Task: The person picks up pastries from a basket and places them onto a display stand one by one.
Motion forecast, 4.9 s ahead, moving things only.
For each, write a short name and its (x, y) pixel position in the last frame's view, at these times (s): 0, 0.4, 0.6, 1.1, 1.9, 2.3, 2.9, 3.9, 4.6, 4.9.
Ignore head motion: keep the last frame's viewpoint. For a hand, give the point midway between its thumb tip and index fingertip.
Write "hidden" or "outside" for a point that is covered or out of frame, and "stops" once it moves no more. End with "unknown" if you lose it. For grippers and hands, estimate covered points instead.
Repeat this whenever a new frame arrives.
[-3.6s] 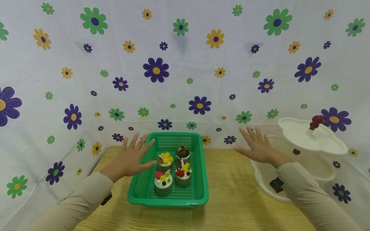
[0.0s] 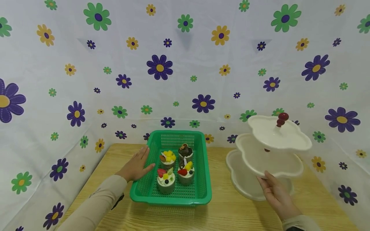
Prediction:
white three-tier display stand: (269, 156) (251, 155) (247, 155) (245, 154) stops
right hand: (263, 169) (247, 170) (243, 170) (237, 169) (234, 167) (223, 170) (190, 158) (188, 167) (187, 172) (187, 168)

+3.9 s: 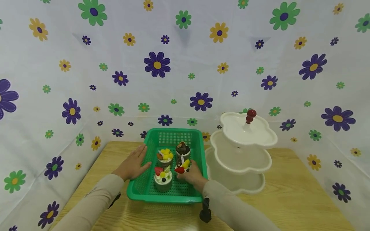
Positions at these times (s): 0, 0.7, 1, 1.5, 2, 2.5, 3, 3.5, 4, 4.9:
strawberry and mango cream pastry: (183, 170) (181, 172) (181, 170) (193, 146) (230, 123) (242, 125) stops
right hand: (185, 166) (184, 170) (184, 166) (195, 142) (231, 119) (243, 121) (244, 123) (242, 124) (244, 124) (181, 135)

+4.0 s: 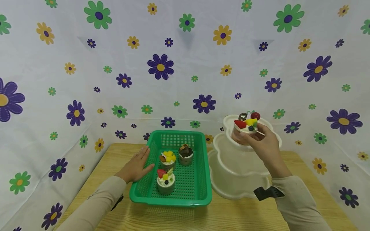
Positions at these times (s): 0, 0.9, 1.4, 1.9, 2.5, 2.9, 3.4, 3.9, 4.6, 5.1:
strawberry and kiwi cream pastry: (166, 182) (166, 182) (166, 182) (166, 182) (166, 182) (164, 178) (164, 166) (163, 162) (181, 158) (218, 157)
right hand: (248, 126) (185, 137) (170, 163) (170, 174) (168, 176) (167, 172) (166, 161) (167, 158) (185, 153) (222, 153)

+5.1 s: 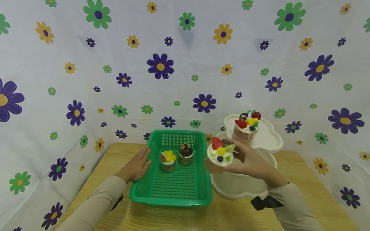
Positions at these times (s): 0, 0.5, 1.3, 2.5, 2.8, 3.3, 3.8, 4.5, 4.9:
strawberry and kiwi cream pastry: (219, 157) (262, 154) (277, 129) (271, 132) stops
right hand: (223, 152) (265, 148) (279, 127) (273, 131) (272, 131) (272, 130) (285, 128) (252, 123) (203, 120)

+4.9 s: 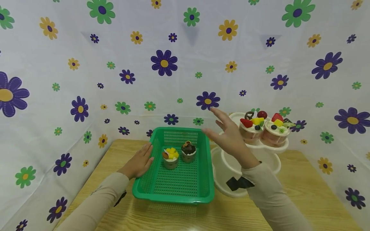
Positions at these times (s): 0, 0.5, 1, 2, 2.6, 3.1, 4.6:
chocolate-topped pastry: (188, 151) (188, 151) (188, 151) (188, 151) (186, 152) (187, 149) (209, 151)
right hand: (207, 118) (190, 123) (191, 141) (190, 149) (189, 151) (188, 148) (211, 149)

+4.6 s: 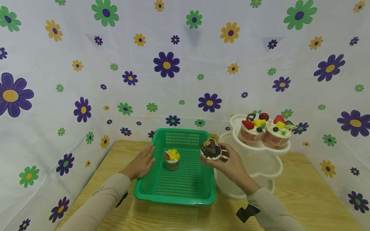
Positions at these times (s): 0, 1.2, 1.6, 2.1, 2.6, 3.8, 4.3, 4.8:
chocolate-topped pastry: (210, 153) (234, 162) (243, 162) (260, 161) (266, 161) stops
right hand: (212, 151) (236, 159) (245, 158) (262, 156) (268, 156) (273, 158) (274, 157) (258, 165)

